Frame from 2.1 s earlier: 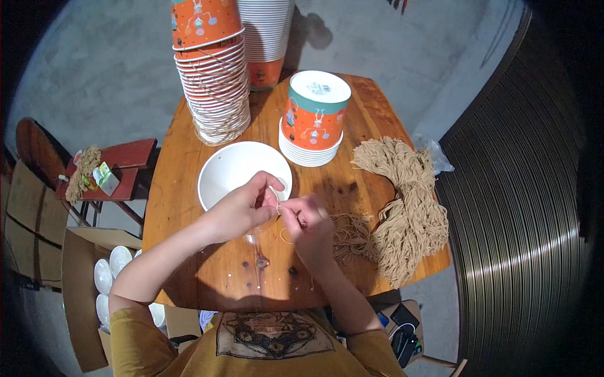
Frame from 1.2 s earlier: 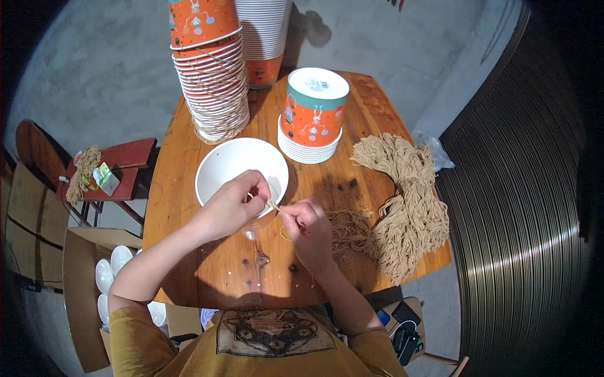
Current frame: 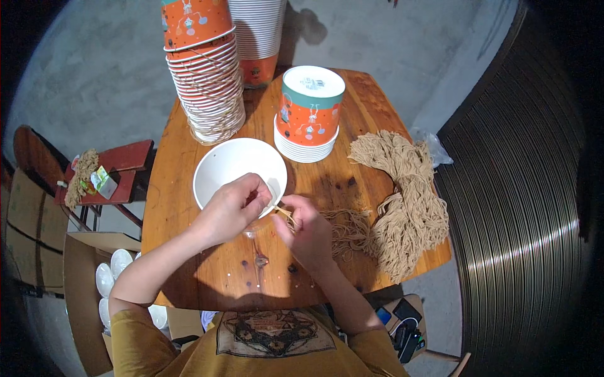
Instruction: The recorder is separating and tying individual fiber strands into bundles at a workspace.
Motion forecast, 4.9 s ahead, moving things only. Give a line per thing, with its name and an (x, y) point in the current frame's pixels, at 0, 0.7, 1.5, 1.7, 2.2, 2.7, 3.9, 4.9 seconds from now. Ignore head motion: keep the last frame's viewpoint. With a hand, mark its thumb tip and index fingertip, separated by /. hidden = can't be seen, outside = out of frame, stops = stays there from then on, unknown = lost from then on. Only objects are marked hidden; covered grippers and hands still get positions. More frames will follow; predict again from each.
left hand: (267, 198)/(261, 199) (263, 200)/(264, 192) (259, 209)/(261, 198) (261, 209)/(263, 199) (270, 213)/(270, 206) (268, 209)/(265, 206) (268, 208)/(266, 207) (266, 213)/(270, 203)
right hand: (277, 219)/(287, 203) (281, 209)/(284, 203) (279, 213)/(287, 207) (280, 211)/(285, 206) (282, 214)/(287, 209) (281, 214)/(288, 207) (282, 213)/(282, 209) (288, 206)/(286, 206)

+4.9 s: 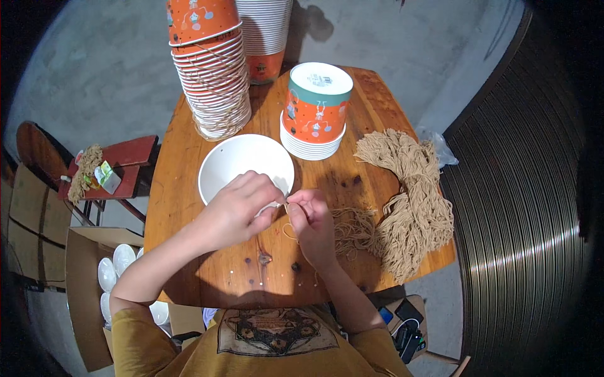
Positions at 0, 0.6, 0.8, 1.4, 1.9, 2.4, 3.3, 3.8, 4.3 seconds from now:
left hand: (270, 211)/(275, 200) (277, 204)/(277, 199) (278, 202)/(279, 198) (274, 204)/(275, 199) (273, 200)/(270, 201) (275, 199)/(273, 201) (274, 205)/(272, 189) (274, 208)/(273, 196) (272, 198)/(272, 188)
right hand: (293, 204)/(291, 204) (289, 203)/(290, 202) (289, 202)/(291, 199) (294, 202)/(296, 195) (282, 209)/(288, 204) (282, 212)/(289, 206) (285, 203)/(290, 202) stops

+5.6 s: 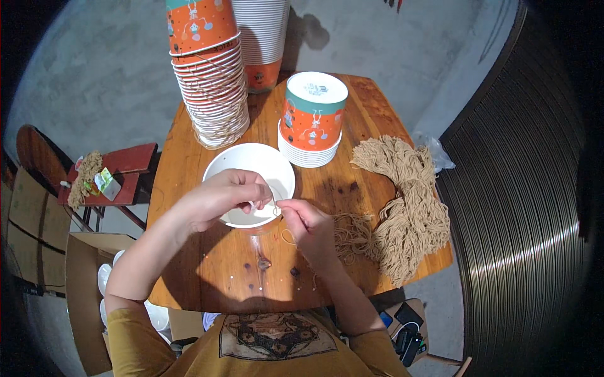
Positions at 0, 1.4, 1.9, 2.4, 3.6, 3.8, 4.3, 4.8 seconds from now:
single tan twine strand: (275, 205) (310, 208) (297, 201) (282, 214) (282, 201) (283, 202) (293, 204) (296, 204)
left hand: (266, 193)/(266, 203) (286, 215)/(298, 205) (281, 204)/(281, 203) (275, 201)/(277, 197) (283, 209)/(286, 208) stops
right hand: (287, 209)/(283, 203) (338, 200)/(336, 195) (334, 213)/(332, 204) (294, 229)/(293, 229) (284, 198)/(286, 198) (285, 193)/(286, 194) (292, 213)/(296, 204) (293, 210)/(294, 205)

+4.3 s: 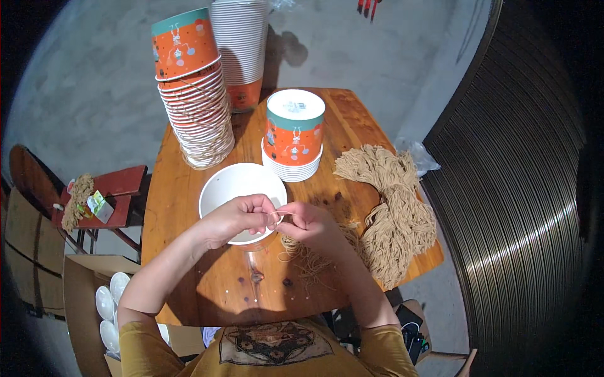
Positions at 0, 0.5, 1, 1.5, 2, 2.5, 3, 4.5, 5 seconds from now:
left hand: (274, 221)/(275, 220) (275, 222)/(274, 220) (274, 222)/(275, 221) (274, 220)/(275, 219) (272, 220)/(276, 217) (271, 222)/(274, 213) (271, 225)/(271, 206) (267, 219)/(264, 216) (272, 221)/(266, 218)
right hand: (280, 226)/(283, 218) (281, 224)/(282, 219) (285, 223)/(285, 227) (287, 224)/(293, 226) (266, 236)/(269, 241) (288, 221)/(281, 226) (279, 221)/(282, 215) (279, 221)/(283, 219) (278, 227)/(285, 224)

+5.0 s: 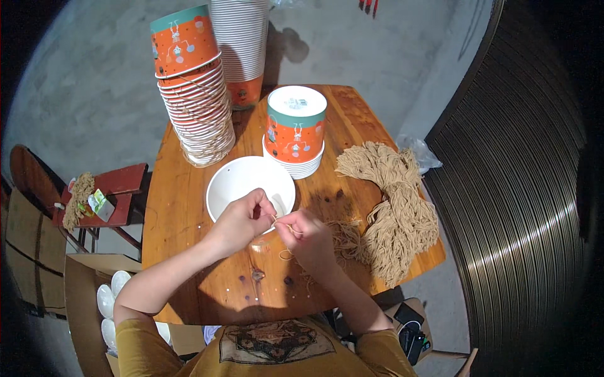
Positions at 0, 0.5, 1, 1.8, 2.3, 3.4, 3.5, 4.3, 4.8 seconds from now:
single tan twine strand: (280, 223) (280, 217) (276, 212) (286, 220) (283, 224) (282, 223) (283, 220) (280, 229) (284, 227)
left hand: (273, 219)/(267, 216) (273, 220)/(274, 201) (275, 220)/(273, 199) (276, 224)/(274, 207) (277, 222)/(274, 207) (278, 224)/(275, 210) (280, 226)/(278, 212) (267, 225)/(267, 220) (270, 226)/(267, 223)
right hand: (279, 225)/(287, 222) (286, 216)/(284, 214) (287, 224)/(284, 218) (294, 218)/(291, 214) (289, 223)/(289, 219) (289, 223)/(290, 219) (290, 222)/(292, 218) (292, 233)/(289, 228) (279, 231)/(285, 223)

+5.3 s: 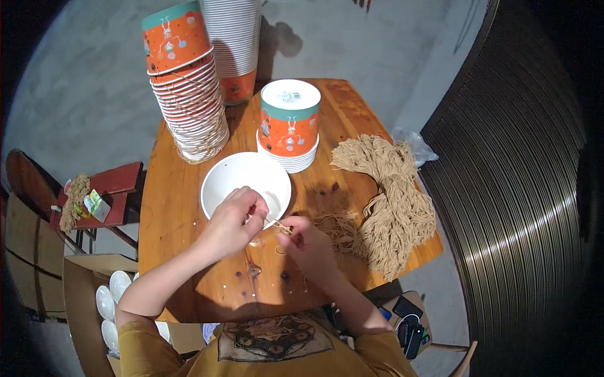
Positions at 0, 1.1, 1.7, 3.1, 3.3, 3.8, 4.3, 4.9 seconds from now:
paper bucket with white interior: (245, 190) (243, 194) (250, 200) (254, 202) (231, 208) (225, 203) stops
single tan twine strand: (279, 225) (275, 226) (251, 207) (272, 183) (264, 179) (267, 164) (274, 160) (256, 191)
small tangled clump of twine: (338, 232) (338, 232) (338, 232) (338, 232) (327, 231) (341, 171) (328, 201) (320, 229)
left hand: (262, 213)/(258, 213) (254, 237)/(245, 228) (248, 218)/(243, 221) (207, 226)/(211, 217) (189, 207)/(192, 201) (183, 202)/(186, 196) (203, 185)/(215, 171) (257, 227)/(249, 218)
right hand: (280, 236)/(286, 224) (301, 228)/(303, 223) (256, 209)/(255, 203) (303, 168)/(293, 167) (332, 170)/(322, 167) (369, 145)/(355, 148) (352, 147)/(327, 156) (323, 193)/(315, 193)

